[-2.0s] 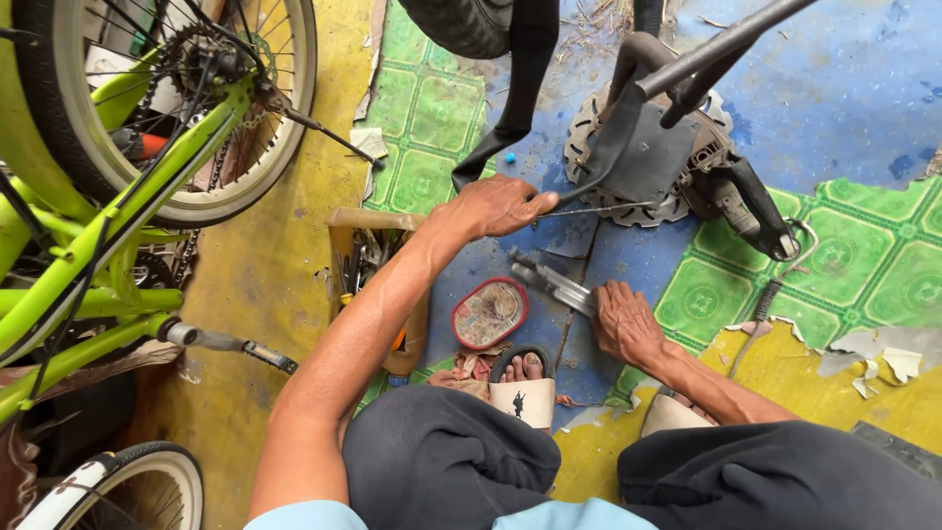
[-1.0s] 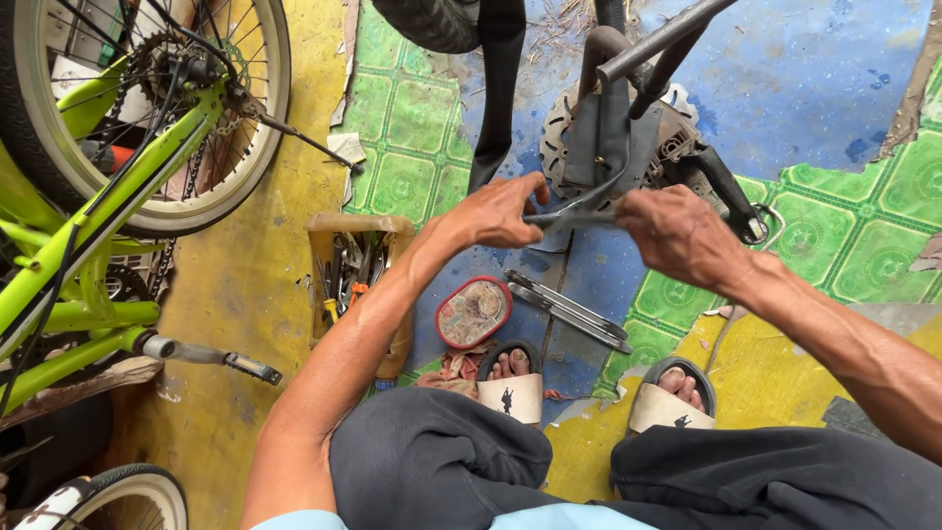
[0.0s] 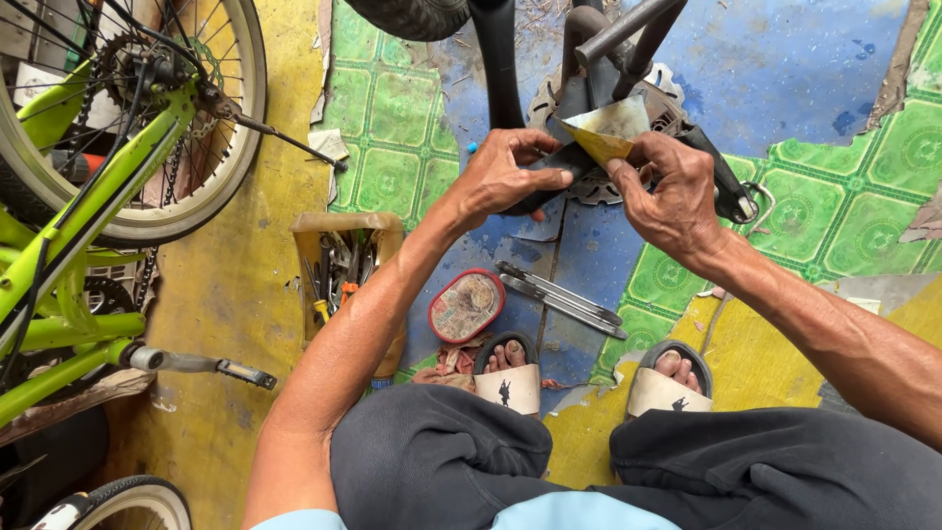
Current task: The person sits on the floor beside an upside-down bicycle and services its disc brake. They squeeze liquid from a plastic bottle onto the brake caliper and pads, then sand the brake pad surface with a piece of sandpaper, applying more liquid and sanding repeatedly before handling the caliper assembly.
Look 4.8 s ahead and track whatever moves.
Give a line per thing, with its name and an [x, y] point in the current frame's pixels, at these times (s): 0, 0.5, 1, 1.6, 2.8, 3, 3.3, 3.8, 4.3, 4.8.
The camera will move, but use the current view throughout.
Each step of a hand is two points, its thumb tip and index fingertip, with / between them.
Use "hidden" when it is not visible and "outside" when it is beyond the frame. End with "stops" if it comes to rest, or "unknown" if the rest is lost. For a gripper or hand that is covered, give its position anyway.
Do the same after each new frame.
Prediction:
black rubber inner tube: [542, 180] [544, 148] [546, 159] [534, 158] [542, 164] [536, 162] [529, 171] [521, 170] [523, 176] [519, 180]
yellow printed label sheet: [606, 130] [598, 131] [599, 133] [593, 147] [571, 132] [586, 135] [585, 146] [580, 167] stops
bunch of metal tire levers: [562, 300] [562, 300] [562, 300] [562, 300] [562, 300] [562, 300] [562, 300] [562, 300] [562, 300] [544, 294]
left hand: [570, 181]/[559, 145] [573, 164]/[578, 144] [562, 163]/[564, 137] [551, 180]/[561, 155] [557, 186]/[543, 144] [535, 184]/[520, 128] [528, 185]/[524, 162] [524, 183]/[521, 170] [521, 193]/[523, 167] [523, 207]/[519, 153]
right hand: [612, 160]/[620, 155] [598, 166]/[607, 159] [607, 159]/[614, 161] [595, 194]/[602, 161] [600, 143]/[608, 147] [603, 162]/[614, 162] [596, 181]/[605, 177] [544, 384]/[536, 326] [557, 399]/[544, 372] [556, 318]/[543, 288]

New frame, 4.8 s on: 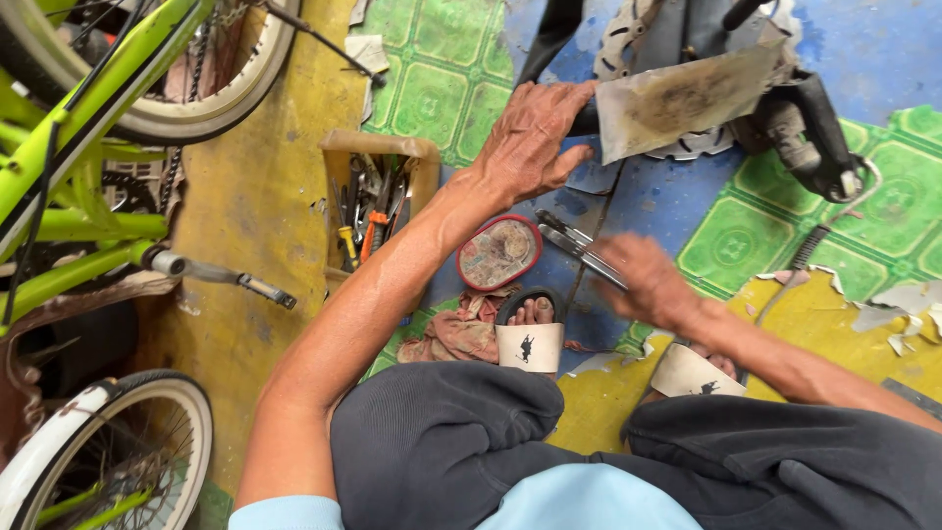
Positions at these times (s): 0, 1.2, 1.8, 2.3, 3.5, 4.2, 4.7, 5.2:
black rubber inner tube: [580, 115] [569, 61] [569, 61] [569, 61] [622, 19] [622, 34] [610, 36] [609, 43]
yellow printed label sheet: [683, 103] [683, 103] [683, 103] [705, 56] [668, 23] [668, 39] [649, 58] [656, 56]
dirty pink rag: [453, 333] [451, 312] [461, 305] [480, 316] stops
left hand: [581, 148]/[591, 79] [549, 342]/[548, 338] [535, 317]/[539, 313] [622, 155]/[594, 74] [659, 59]/[655, 70] [662, 67]/[654, 74] [643, 76]/[639, 94] [630, 79]/[634, 104]
right hand: [594, 278]/[587, 244] [610, 277]/[602, 250] [708, 137]/[687, 98] [730, 104]/[763, 49] [687, 68]/[697, 66] [690, 70]/[695, 74] [666, 93]/[671, 98] [673, 92]/[683, 90]

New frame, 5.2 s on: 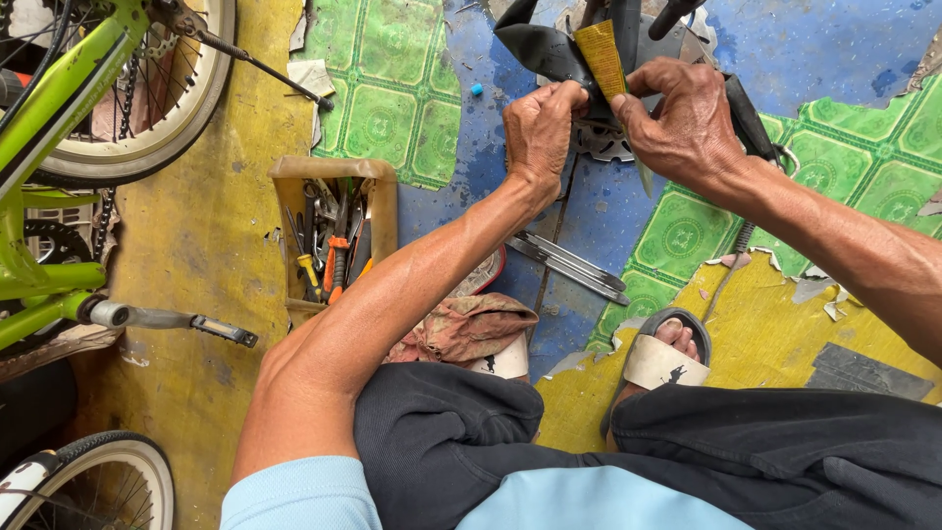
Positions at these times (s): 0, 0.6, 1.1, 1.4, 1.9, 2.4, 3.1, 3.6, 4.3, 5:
black rubber inner tube: [556, 56] [560, 54] [561, 56] [562, 59] [548, 56] [560, 67] [607, 101] [592, 115] [592, 124] [593, 129]
yellow printed label sheet: [605, 65] [604, 69] [609, 71] [613, 73] [596, 97] [617, 129] [614, 158] [634, 158] stops
left hand: [580, 88]/[585, 111] [593, 91]/[591, 112] [591, 95]/[589, 112] [589, 96]/[590, 112] [573, 84]/[576, 81] [583, 105]/[581, 97] [592, 119]/[598, 86] [597, 165]/[591, 154] [602, 155]/[587, 155] [597, 154]/[595, 150]
right hand: [620, 97]/[628, 95] [613, 97]/[612, 98] [616, 92]/[616, 92] [619, 92]/[623, 89] [596, 130]/[614, 102] [621, 115]/[599, 64] [637, 147]/[632, 147] [621, 164]/[620, 178] [605, 193]/[600, 189] [617, 189]/[604, 180]

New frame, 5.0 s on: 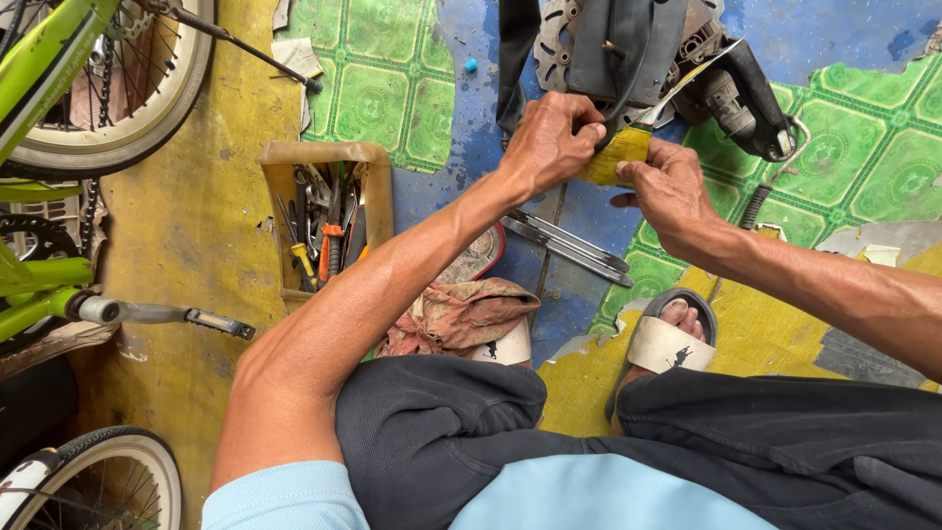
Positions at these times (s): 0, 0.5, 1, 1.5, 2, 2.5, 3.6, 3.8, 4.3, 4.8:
yellow printed label sheet: [636, 130] [647, 97] [635, 95] [633, 91] [630, 97] [629, 101] [634, 106] [634, 102] [632, 108] [632, 111]

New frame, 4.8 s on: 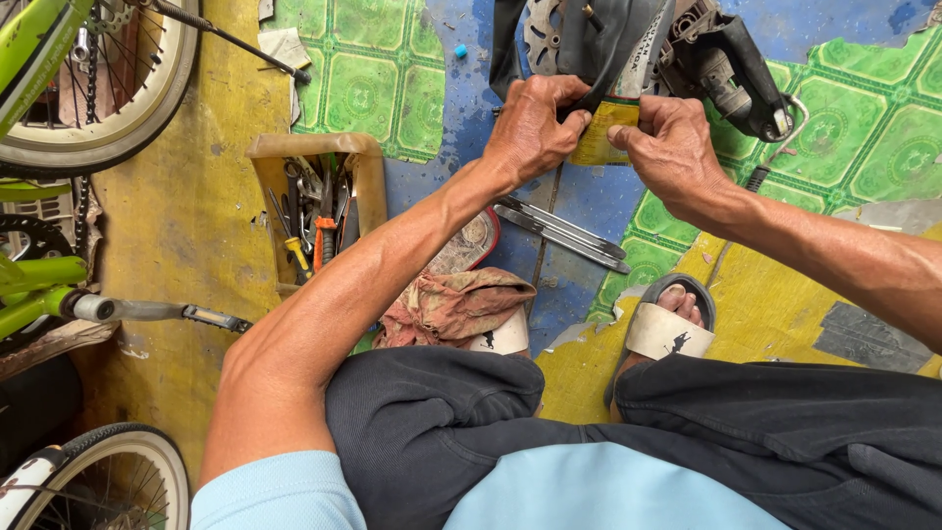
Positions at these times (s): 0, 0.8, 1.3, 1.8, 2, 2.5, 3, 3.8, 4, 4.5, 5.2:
black rubber inner tube: [583, 85] [566, 82] [561, 98] [559, 96] [559, 80] [571, 86] [567, 101] [567, 84] [560, 66] [549, 62] [590, 26]
yellow printed label sheet: [626, 91] [625, 89] [627, 92] [624, 96] [622, 101] [626, 104] [632, 102] [635, 114] [632, 178] [580, 148] [589, 78]
left hand: [585, 111]/[591, 90] [572, 103]/[575, 84] [560, 89]/[569, 98] [553, 93]/[565, 97] [550, 105]/[553, 91] [573, 110]/[574, 101] [571, 103]/[574, 99] [575, 107]/[568, 104] [566, 68]/[552, 90] [567, 66]/[545, 74] [543, 114]/[585, 50]
right hand: [611, 129]/[606, 128] [622, 133]/[613, 126] [628, 139]/[619, 133] [635, 144]/[618, 135] [636, 145]/[616, 138] [614, 154]/[611, 133] [623, 138]/[614, 138] [634, 157]/[628, 139] [642, 197]/[637, 179] [594, 156]/[592, 144] [615, 64]/[620, 58]

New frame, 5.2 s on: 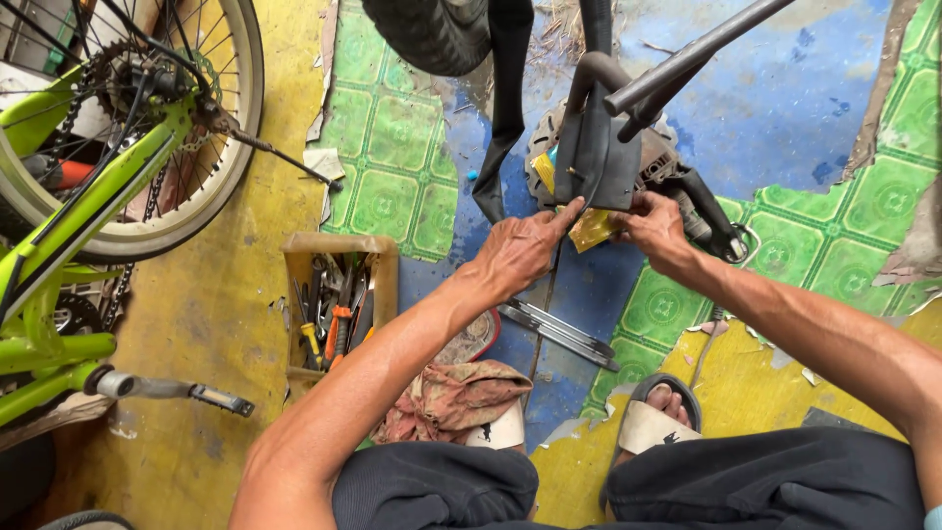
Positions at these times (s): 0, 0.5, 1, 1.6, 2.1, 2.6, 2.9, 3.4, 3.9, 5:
black rubber inner tube: [580, 177] [580, 178] [612, 170] [649, 222] [485, 82] [453, 127] [504, 109] stops
grey power cord with spring: [715, 321] [715, 321] [715, 321] [715, 321] [715, 321] [715, 321] [715, 321] [715, 321] [715, 321] [721, 286]
left hand: [541, 240]/[576, 195] [546, 230]/[552, 202] [609, 237]/[625, 210] [641, 233]/[652, 215] [458, 105]/[446, 63] [435, 216]/[446, 177] [533, 208]/[532, 170] [564, 204]/[546, 158] [562, 203]/[547, 162] [654, 262]/[665, 262]
right hand: [601, 204]/[604, 198] [619, 189]/[627, 181] [636, 175]/[634, 173] [804, 110]/[791, 114] [815, 107]/[810, 102] [716, 342]/[724, 348] [739, 271]/[800, 229] [709, 202]/[719, 183] [700, 185]/[712, 167] [727, 345]/[734, 322]

